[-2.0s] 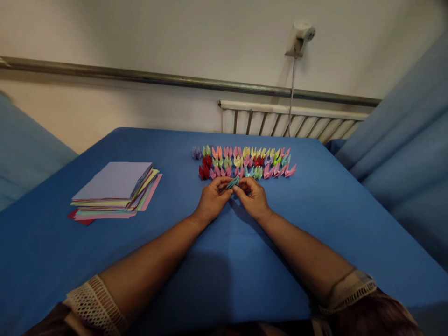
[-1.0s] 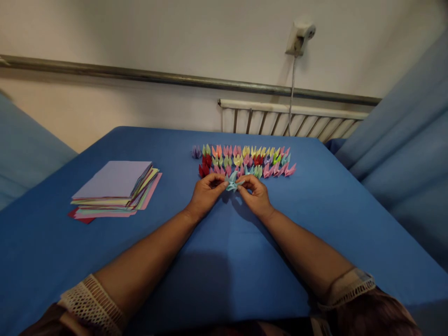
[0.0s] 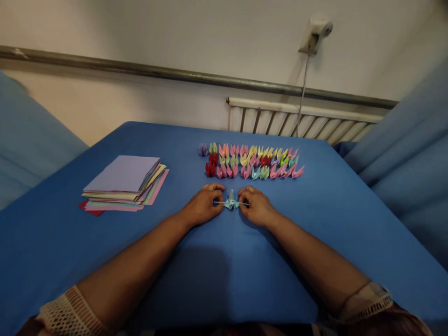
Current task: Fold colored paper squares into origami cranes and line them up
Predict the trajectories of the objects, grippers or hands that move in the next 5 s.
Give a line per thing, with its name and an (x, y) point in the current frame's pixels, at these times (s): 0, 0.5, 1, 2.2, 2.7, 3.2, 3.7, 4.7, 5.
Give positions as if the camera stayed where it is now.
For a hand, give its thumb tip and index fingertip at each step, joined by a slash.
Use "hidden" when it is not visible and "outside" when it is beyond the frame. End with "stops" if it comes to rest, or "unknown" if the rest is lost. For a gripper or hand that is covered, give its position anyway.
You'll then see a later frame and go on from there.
left hand: (223, 205)/(223, 206) (221, 186)/(224, 181) (229, 199)/(230, 198) (229, 198)/(231, 202) (222, 188)/(221, 190) (233, 205)/(231, 208) (236, 209)/(228, 209) (218, 187)/(223, 183) (227, 193)/(232, 195)
right hand: (243, 205)/(240, 205) (236, 204)/(237, 197) (235, 203)/(236, 204) (235, 208)/(236, 208) (238, 201)/(239, 203) (238, 203)/(238, 206) (237, 204)/(238, 206) (235, 202)/(236, 205) (233, 204)/(234, 207)

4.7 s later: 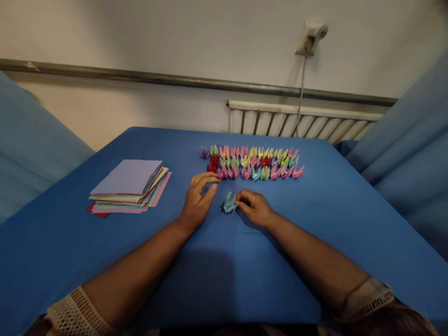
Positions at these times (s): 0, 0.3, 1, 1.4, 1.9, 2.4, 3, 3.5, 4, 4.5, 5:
light blue origami crane: (229, 204) (228, 207) (226, 207) (228, 202) (230, 199) (198, 168) (200, 162) stops
left hand: (219, 188)/(224, 184) (228, 194)/(233, 195) (228, 193)/(225, 200) (221, 185)/(222, 185) (227, 199)/(226, 199) (191, 167)/(191, 167) (196, 162)/(197, 162) (196, 162)/(198, 162) (197, 164)/(196, 159) (197, 163)/(198, 164) (198, 164)/(198, 163)

